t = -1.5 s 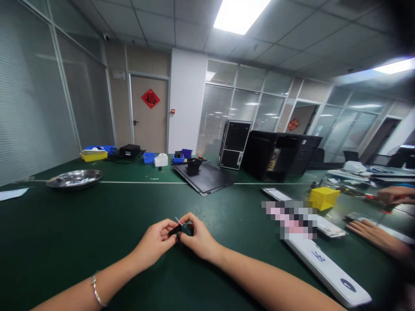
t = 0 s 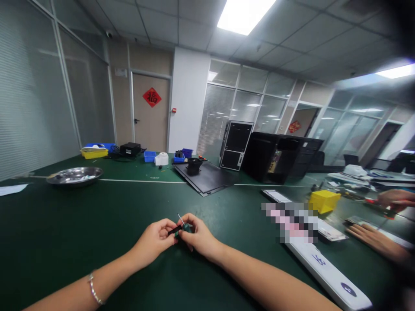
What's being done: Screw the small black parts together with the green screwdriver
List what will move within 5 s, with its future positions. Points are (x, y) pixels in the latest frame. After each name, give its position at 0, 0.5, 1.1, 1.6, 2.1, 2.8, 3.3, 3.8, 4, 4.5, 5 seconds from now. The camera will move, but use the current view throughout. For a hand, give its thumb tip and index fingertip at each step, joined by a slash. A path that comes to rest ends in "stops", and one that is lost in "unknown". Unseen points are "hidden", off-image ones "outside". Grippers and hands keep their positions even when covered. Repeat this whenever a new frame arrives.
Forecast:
small green circuit board: (177, 233) (174, 228) (170, 222) (171, 226) (172, 228) (171, 228) (170, 225) (171, 228) (171, 227) hidden hidden
left hand: (181, 237)/(180, 230) (179, 234)/(181, 225) (172, 224)/(177, 224) (173, 228)/(177, 228) stops
right hand: (177, 232)/(179, 224) (175, 231)/(181, 224) (183, 219)/(182, 231) (179, 228)/(184, 241) (180, 229)/(184, 239) (180, 229)/(183, 240) stops

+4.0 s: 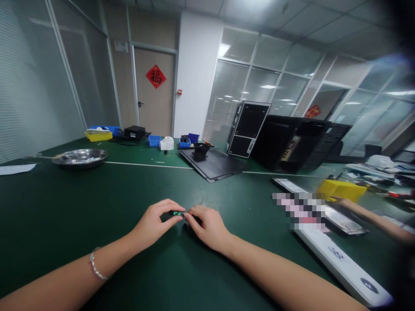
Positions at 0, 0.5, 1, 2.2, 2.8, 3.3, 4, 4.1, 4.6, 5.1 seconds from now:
green-and-black screwdriver: (191, 215) (190, 216) (190, 217) (191, 211) (190, 211) (191, 212) (192, 208) (193, 206) (193, 221) (198, 215)
small black plastic housing: (177, 214) (182, 214) (180, 217) (180, 212) (179, 209) (180, 212) (180, 225) (180, 225) (177, 224) (177, 213)
small green circuit board: (177, 213) hidden hidden (179, 214) (179, 208) (179, 209) (187, 225) (187, 225) (185, 228) (187, 216)
left hand: (181, 217)/(187, 214) (181, 214)/(186, 213) (180, 217)/(186, 214) (180, 210)/(178, 205) (183, 213)/(182, 205) (182, 211)/(181, 206) (181, 217)/(189, 220) (180, 213)/(185, 218) (181, 230)/(180, 221) (179, 224)/(182, 208)
right hand: (186, 215)/(188, 224) (186, 215)/(187, 225) (185, 216)/(187, 227) (189, 210)/(188, 218) (189, 211)/(188, 218) (189, 211)/(187, 218) (191, 207)/(188, 216) (191, 206)/(188, 213) (190, 229)/(184, 222) (186, 220)/(188, 214)

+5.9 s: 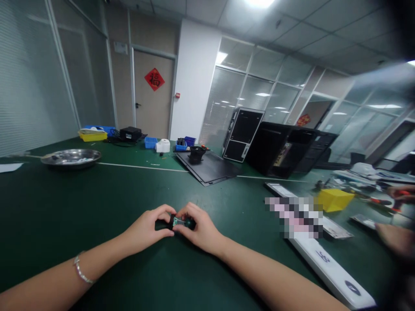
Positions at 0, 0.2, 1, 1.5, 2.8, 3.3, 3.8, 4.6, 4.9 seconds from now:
green-and-black screwdriver: (187, 223) (187, 224) (188, 224) (187, 223) (186, 227) (185, 229) (213, 202) (187, 228) (186, 229)
left hand: (173, 233)/(177, 217) (173, 231)/(177, 217) (173, 231)/(178, 216) (174, 227)/(175, 215) (170, 222)/(178, 216) stops
right hand: (175, 227)/(178, 222) (176, 228)/(179, 222) (177, 228)/(178, 222) (176, 226)/(171, 215) (178, 232)/(170, 223) (178, 232)/(171, 223) (203, 193)/(203, 209) (178, 232)/(180, 236) (178, 232)/(179, 234)

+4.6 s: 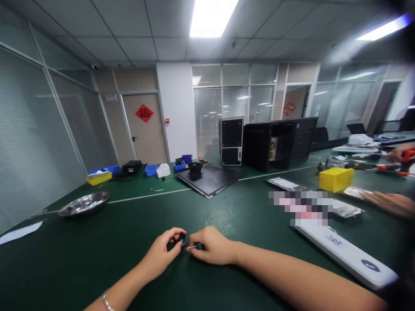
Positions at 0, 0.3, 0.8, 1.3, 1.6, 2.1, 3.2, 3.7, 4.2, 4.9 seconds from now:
green-and-black screwdriver: (197, 246) (197, 247) (195, 239) (195, 236) (195, 236) (196, 234) (195, 237) (195, 238) (195, 239) (196, 234)
small black plastic housing: (178, 240) (179, 241) (179, 235) (175, 233) (178, 233) (178, 235) (171, 232) (175, 227) (175, 229) (177, 232)
small green circuit board: (182, 241) (182, 240) (181, 238) (179, 236) (178, 235) (176, 233) hidden hidden hidden (177, 231)
left hand: (182, 243)/(187, 235) (182, 243)/(187, 236) (180, 239)/(184, 233) (177, 234)/(181, 228) (178, 234)/(183, 229) (181, 237)/(184, 231) (179, 233)/(174, 230) (179, 231)/(178, 225) (178, 231)/(180, 224) (177, 230)/(183, 227)
right hand: (190, 252)/(193, 255) (190, 252)/(192, 254) (189, 241)/(187, 244) (190, 236)/(184, 235) (189, 238)/(183, 234) (189, 239)/(184, 236) (189, 242)/(186, 241) (190, 243)/(186, 242) (190, 243)/(186, 242) (192, 236)/(183, 232)

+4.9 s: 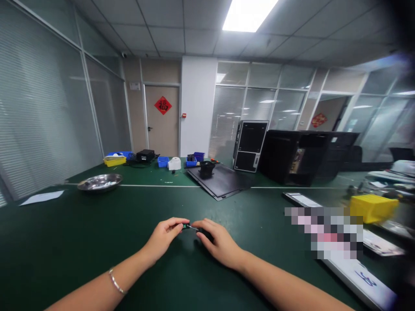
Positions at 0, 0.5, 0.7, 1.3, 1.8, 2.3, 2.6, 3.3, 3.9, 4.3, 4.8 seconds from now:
left hand: (185, 224)/(191, 222) (187, 229)/(191, 224) (188, 231)/(192, 226) (189, 235)/(192, 228) (188, 236)/(192, 229) (188, 236)/(192, 229) (187, 236)/(192, 230) (187, 236)/(192, 229) (188, 235)/(192, 229) (189, 234)/(192, 228) (188, 231)/(189, 226)

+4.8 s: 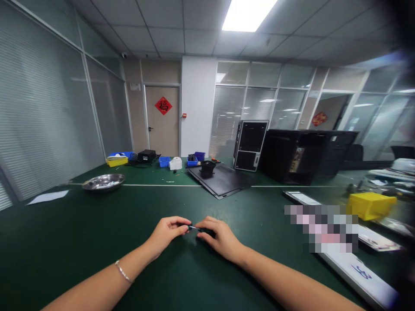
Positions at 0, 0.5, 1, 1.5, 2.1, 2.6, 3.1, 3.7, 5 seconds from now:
small black plastic housing: (188, 228) (188, 229) (187, 223) (184, 215) (186, 225) (189, 227) (189, 242) (187, 240) (188, 232)
small green circuit board: hidden hidden hidden hidden (186, 224) (187, 225) (190, 231) (194, 239) (190, 232)
left hand: (190, 228)/(191, 223) (190, 233)/(192, 226) (188, 226)/(187, 216) (188, 222)/(187, 212) (188, 227)/(193, 222) (189, 227)/(193, 222) (192, 235)/(195, 240) (196, 251)/(190, 240) (194, 243)/(191, 227)
right hand: (198, 234)/(193, 230) (198, 236)/(194, 234) (198, 233)/(195, 230) (199, 230)/(194, 226) (199, 231)/(191, 226) (199, 231)/(191, 225) (200, 227)/(194, 221) (198, 242)/(196, 234) (194, 236)/(196, 231)

